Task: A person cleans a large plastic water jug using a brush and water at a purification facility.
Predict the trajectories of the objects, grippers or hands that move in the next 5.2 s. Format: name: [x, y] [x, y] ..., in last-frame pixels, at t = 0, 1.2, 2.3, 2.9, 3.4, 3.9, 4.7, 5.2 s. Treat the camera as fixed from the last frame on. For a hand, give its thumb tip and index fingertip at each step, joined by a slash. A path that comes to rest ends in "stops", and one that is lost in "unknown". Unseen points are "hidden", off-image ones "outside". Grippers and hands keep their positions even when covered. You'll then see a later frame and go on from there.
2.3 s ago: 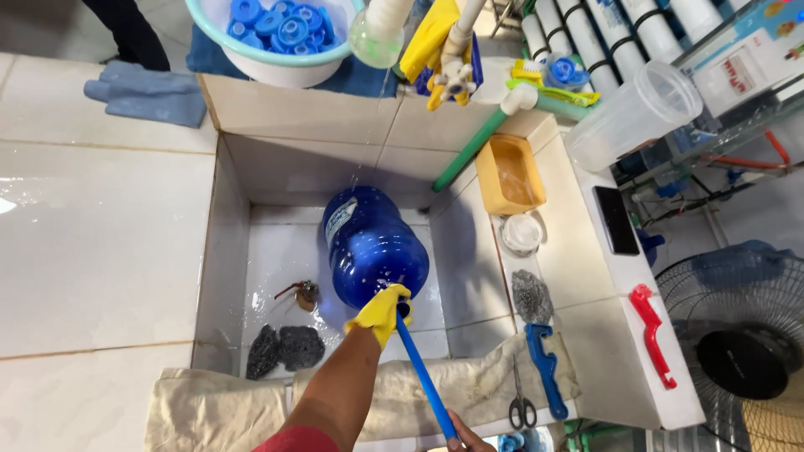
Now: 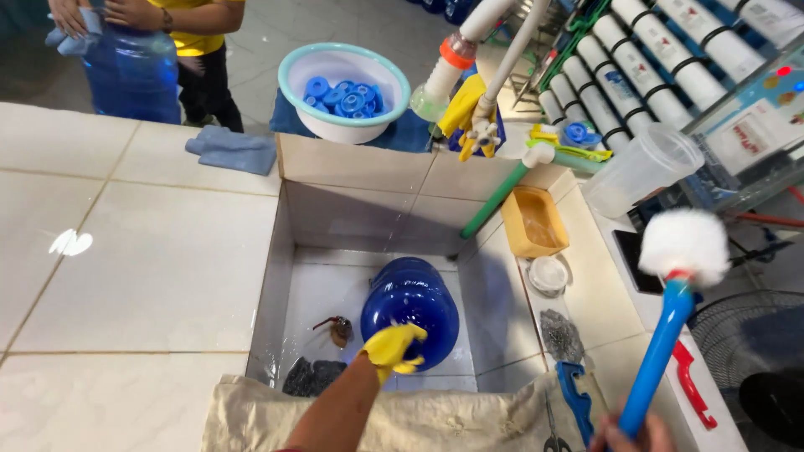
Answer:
large blue plastic water jug: [410, 311] [430, 312] [434, 312] [430, 322] [449, 324] [445, 314] [456, 327] [468, 333]
blue long-handled brush with white head: [662, 345] [489, 185] stops
left hand: [423, 335]/[421, 333] [405, 314]/[378, 304] [380, 293]/[358, 286] [289, 303]/[297, 313] [248, 349]/[262, 363] unknown
right hand: [606, 426]/[612, 411] [489, 175]/[490, 183] [486, 215]/[486, 227] [511, 299]/[466, 310] [539, 288]/[533, 314] [481, 282]/[503, 313] [522, 331]/[530, 353] [520, 309]/[526, 294]

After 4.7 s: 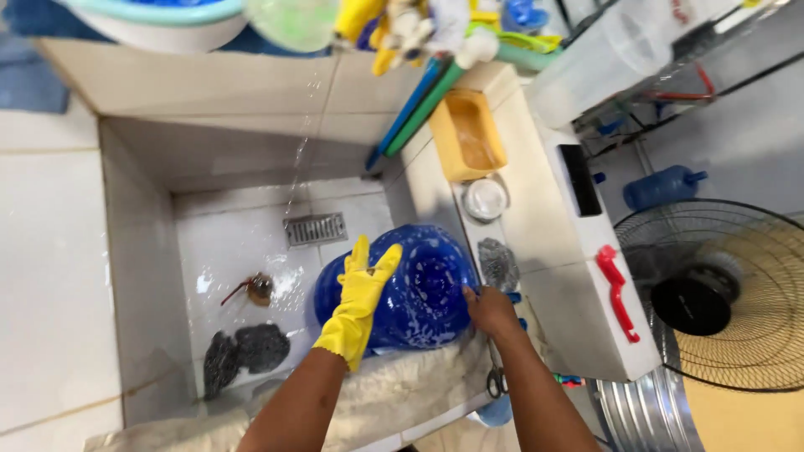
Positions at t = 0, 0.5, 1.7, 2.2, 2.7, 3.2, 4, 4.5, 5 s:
large blue plastic water jug: [402, 291] [415, 292] [467, 277] [461, 280] [458, 293] [470, 302] [462, 299] [430, 264] [429, 286]
silver steel wool scourer: [498, 264] hidden [487, 243] [468, 142] [444, 241] [429, 287] [430, 258] [407, 227] [411, 209]
left hand: [400, 259]/[365, 240] [363, 259]/[339, 259] [454, 245]/[418, 227] [432, 262]/[394, 256] [425, 222]/[425, 225] [460, 272]/[416, 239] [452, 245]/[413, 236] [427, 280]/[367, 263] [429, 291]/[379, 288]
right hand: [472, 280]/[479, 296] [469, 255]/[474, 238] [501, 249]/[497, 234] [478, 144]/[480, 132] [438, 269]/[443, 234] [429, 312]/[427, 280] [428, 273]/[435, 250] [403, 237]/[403, 225] [407, 213]/[399, 205]

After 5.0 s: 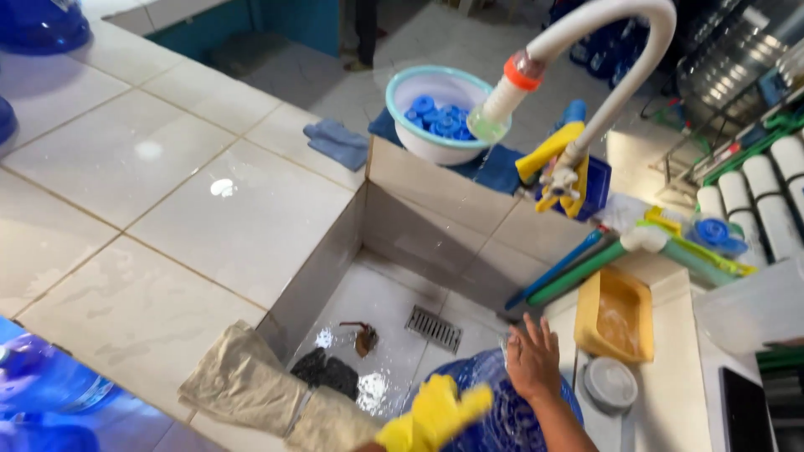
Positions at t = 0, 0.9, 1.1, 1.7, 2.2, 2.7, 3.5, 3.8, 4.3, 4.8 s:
large blue plastic water jug: [496, 408] [504, 407] [500, 401] [506, 402] [494, 397] [502, 409] [516, 426] [516, 420] [508, 424] [519, 425]
silver steel wool scourer: [520, 345] [550, 421] [546, 422] [519, 426] [491, 363] [512, 358] [534, 412] [548, 447] [519, 358] [517, 412]
left hand: [493, 406]/[452, 382] [492, 341]/[493, 373] [485, 339]/[477, 364] [511, 369]/[491, 349] [495, 413]/[469, 364] [506, 419]/[460, 368] [485, 402]/[462, 394] [532, 414]/[522, 369] [505, 421]/[461, 377] [486, 400]/[463, 384]
right hand: [513, 339]/[510, 333] [528, 426]/[552, 404] [525, 426]/[547, 402] [503, 427]/[518, 428] [491, 363]/[491, 360] [509, 358]/[499, 351] [521, 411]/[537, 385] outside/[535, 427] [506, 345]/[508, 352] [487, 420]/[494, 385]

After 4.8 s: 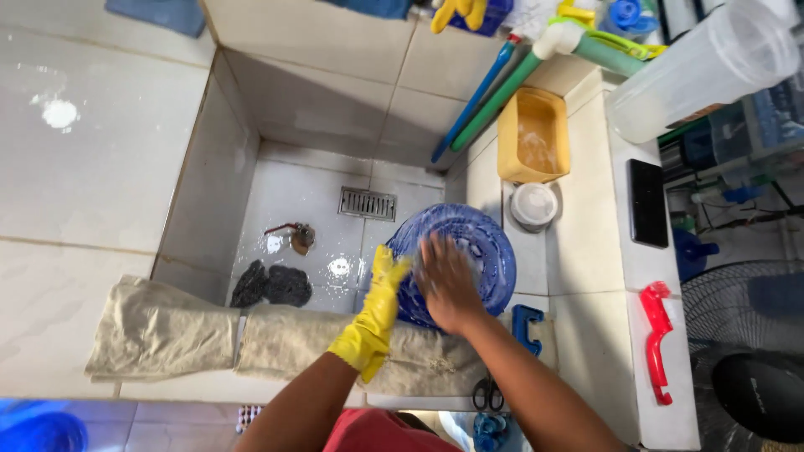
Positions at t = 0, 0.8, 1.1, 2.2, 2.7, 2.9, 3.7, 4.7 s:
silver steel wool scourer: [447, 257] [409, 231] [403, 234] [403, 238] [449, 257] [437, 269] [409, 232] [468, 292]
left hand: [414, 260]/[392, 249] [440, 277]/[390, 241] [444, 293]/[388, 252] [433, 238]/[405, 222] [411, 248]/[429, 245] [424, 213]/[404, 256] [433, 246]/[390, 220] [449, 231]/[427, 199]
right hand: [421, 274]/[422, 241] [392, 235]/[391, 236] [397, 235]/[395, 226] [413, 228]/[412, 218] [444, 268]/[449, 237] [419, 281]/[423, 247] [392, 239]/[386, 228] [450, 306]/[457, 278]

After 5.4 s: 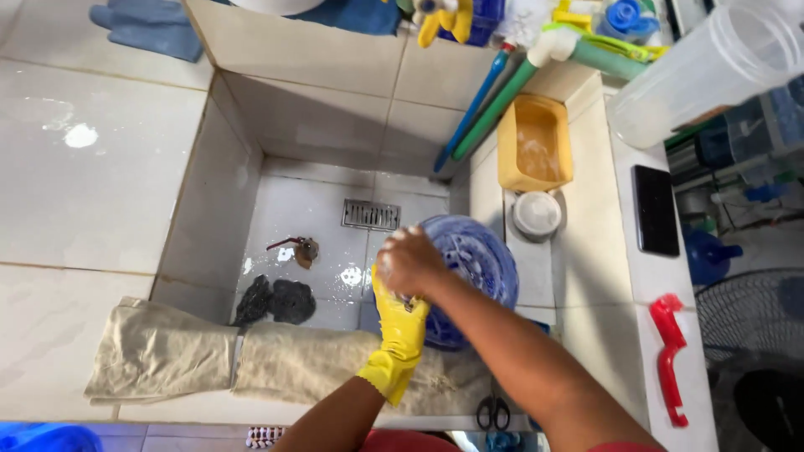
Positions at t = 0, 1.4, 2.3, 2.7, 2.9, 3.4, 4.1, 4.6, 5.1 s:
large blue plastic water jug: [457, 281] [453, 280] [452, 282] [452, 280] [458, 279] [456, 277] [454, 282] [457, 287] [413, 280]
silver steel wool scourer: [397, 256] [401, 252] [400, 248] [431, 220] [450, 244] [461, 225] [491, 242] [542, 267] [534, 279]
left hand: [431, 288]/[383, 262] [434, 244]/[405, 224] [434, 242]/[399, 230] [439, 271]/[392, 249] [431, 259]/[395, 245] [430, 251]/[401, 220] [436, 274]/[385, 240] [445, 283]/[388, 249] [386, 251]/[348, 231]
right hand: [380, 267]/[387, 267] [413, 215]/[426, 221] [420, 223]/[429, 220] [414, 225]/[429, 230] [435, 259]/[435, 222] [442, 221]/[448, 219] [483, 245]/[486, 232] [538, 268]/[542, 263] [485, 272]/[470, 255]

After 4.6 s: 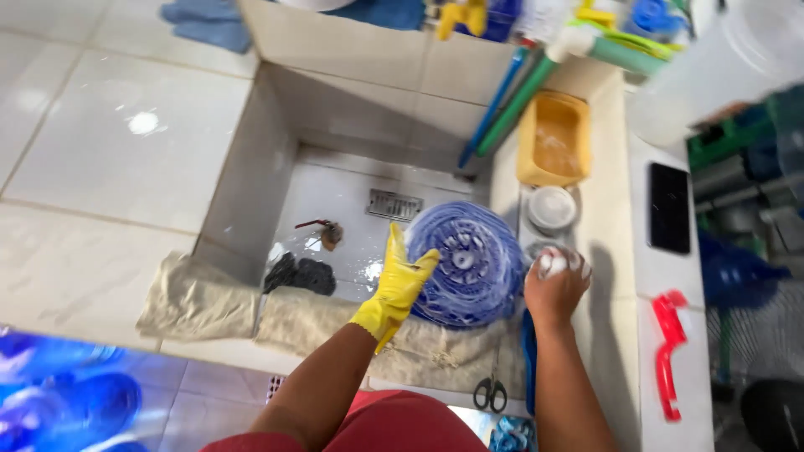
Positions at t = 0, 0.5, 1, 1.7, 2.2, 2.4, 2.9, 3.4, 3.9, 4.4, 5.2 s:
large blue plastic water jug: [461, 265] [421, 256] [374, 207] [284, 171] [300, 155] [307, 153] [309, 142] [297, 150] [296, 142] [326, 169] [323, 150]
white tap handle: outside outside outside outside outside stops
left hand: [449, 259]/[400, 226] [395, 223]/[364, 206] [359, 172]/[334, 139] [282, 129]/[251, 99] [264, 109]/[236, 92] [264, 87]/[251, 87] [338, 91]/[334, 92] [290, 121]/[287, 120] [285, 101]/[287, 100] [336, 170]/[331, 167] [321, 97]/[292, 96]
right hand: [543, 256]/[548, 252] [491, 256]/[478, 240] [463, 198]/[456, 201] [438, 55]/[496, 28] [404, 34]/[461, 11] [326, 143]/[327, 136] [298, 130]/[311, 103] [320, 134]/[334, 138] [283, 120]/[307, 130] [344, 107]/[352, 84] [353, 129]/[364, 128]

